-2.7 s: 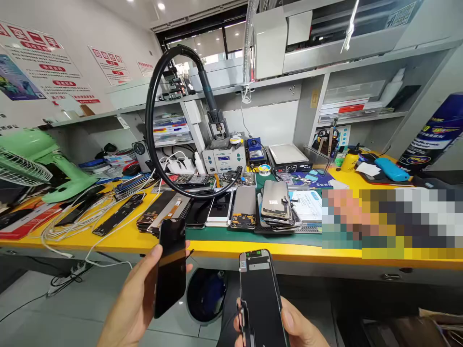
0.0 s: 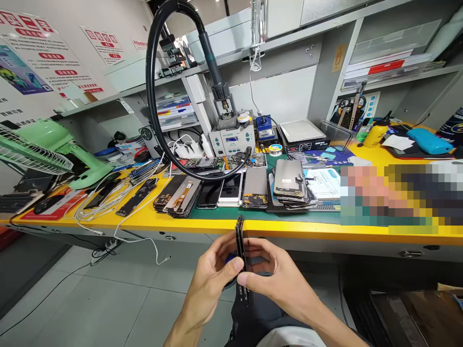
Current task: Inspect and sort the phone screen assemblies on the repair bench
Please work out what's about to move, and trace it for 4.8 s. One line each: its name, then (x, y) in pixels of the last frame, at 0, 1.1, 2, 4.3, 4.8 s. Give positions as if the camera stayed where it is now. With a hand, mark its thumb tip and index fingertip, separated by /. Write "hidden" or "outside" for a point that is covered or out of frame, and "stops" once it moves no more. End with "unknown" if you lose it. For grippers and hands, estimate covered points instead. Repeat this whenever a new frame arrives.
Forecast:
black phone screen assembly with white label: (239, 255) (243, 258) (230, 253) hidden (233, 275)
black phone screen assembly with metal plate: (243, 258) (247, 259) (235, 252) hidden (239, 274)
black phone screen assembly: (137, 197) (137, 197) (137, 197) (119, 235) (154, 251)
left hand: (241, 256)/(242, 234) (245, 251)/(240, 226) (231, 239)/(226, 223) (85, 259)/(129, 230) (115, 289)/(168, 244)
right hand: (239, 274)/(239, 244) (242, 268)/(239, 244) (225, 261)/(222, 246) unknown

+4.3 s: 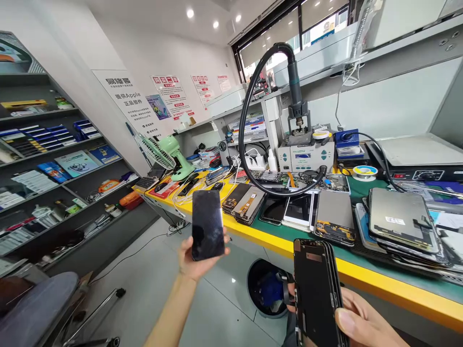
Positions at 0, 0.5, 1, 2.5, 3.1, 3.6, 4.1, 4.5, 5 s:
black phone screen assembly with white label: hidden (319, 311) (286, 278) (315, 314) (348, 327) (350, 319) (352, 311) (328, 252) (312, 241)
black phone screen assembly with metal plate: hidden (328, 314) (293, 281) (323, 317) (358, 331) (361, 324) (363, 317) (335, 257) (317, 245)
black phone screen assembly: (207, 224) (232, 248) (257, 255) (266, 237) (271, 238) (320, 201) (325, 206) (328, 207) (334, 208)
left hand: (194, 235)/(216, 223) (215, 267)/(246, 246) (252, 274)/(266, 261) (268, 260)/(257, 229) (270, 237)/(282, 233) (325, 217)/(305, 214) (338, 218)/(310, 212) (328, 226)/(316, 215) (339, 237)/(319, 225)

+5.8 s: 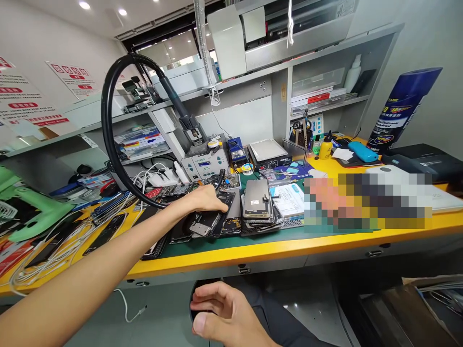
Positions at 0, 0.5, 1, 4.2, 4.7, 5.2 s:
cracked black phone screen assembly: (105, 234) (105, 234) (105, 234) (82, 242) (21, 274) (28, 315)
left hand: (226, 210)/(213, 206) (231, 208)/(219, 206) (231, 210)/(217, 205) (81, 253)/(81, 238) outside/(50, 259) outside/(85, 276)
right hand: (194, 331)/(197, 296) (196, 337)/(197, 304) (194, 343)/(194, 309) unknown

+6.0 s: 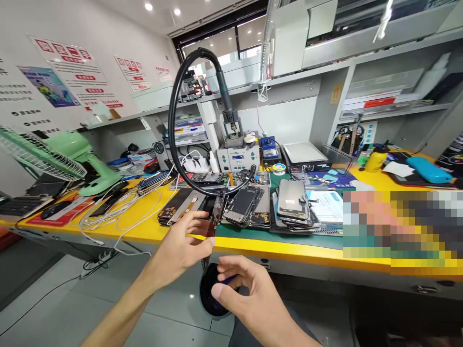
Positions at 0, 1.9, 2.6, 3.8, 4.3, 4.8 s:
cracked black phone screen assembly: (213, 227) (271, 274) (259, 263) (251, 209) (247, 215) (248, 215)
left hand: (216, 242)/(210, 218) (258, 208)/(244, 192) (254, 205)/(243, 199) (253, 203)/(244, 197) (255, 205)/(242, 202) (258, 204)/(243, 200)
right hand: (214, 288)/(218, 264) (279, 301)/(268, 309) (262, 284)/(254, 292) (247, 214)/(243, 220) (246, 221)/(246, 218) (242, 225)/(244, 215)

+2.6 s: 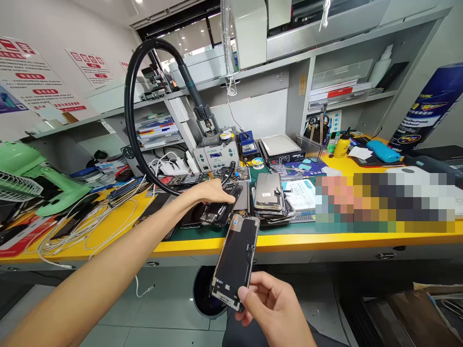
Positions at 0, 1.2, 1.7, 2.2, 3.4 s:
cracked black phone screen assembly: (236, 261) (229, 208) (226, 214) stops
right hand: (237, 283)/(233, 291) (226, 213)/(221, 220) (224, 220)/(225, 217) (220, 225)/(224, 214) (223, 228)/(220, 222)

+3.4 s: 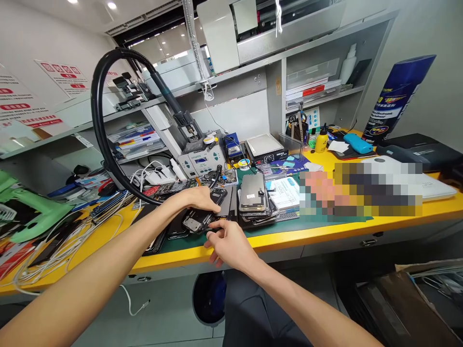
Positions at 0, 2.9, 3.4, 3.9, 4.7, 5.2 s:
black phone screen assembly with white label: (204, 212) (212, 207) (212, 207) (212, 207) (211, 204) (208, 207)
left hand: (219, 210)/(206, 208) (81, 267)/(106, 248) (64, 267)/(64, 266) (85, 295)/(87, 296) (208, 227)/(199, 204) (205, 227)/(198, 209)

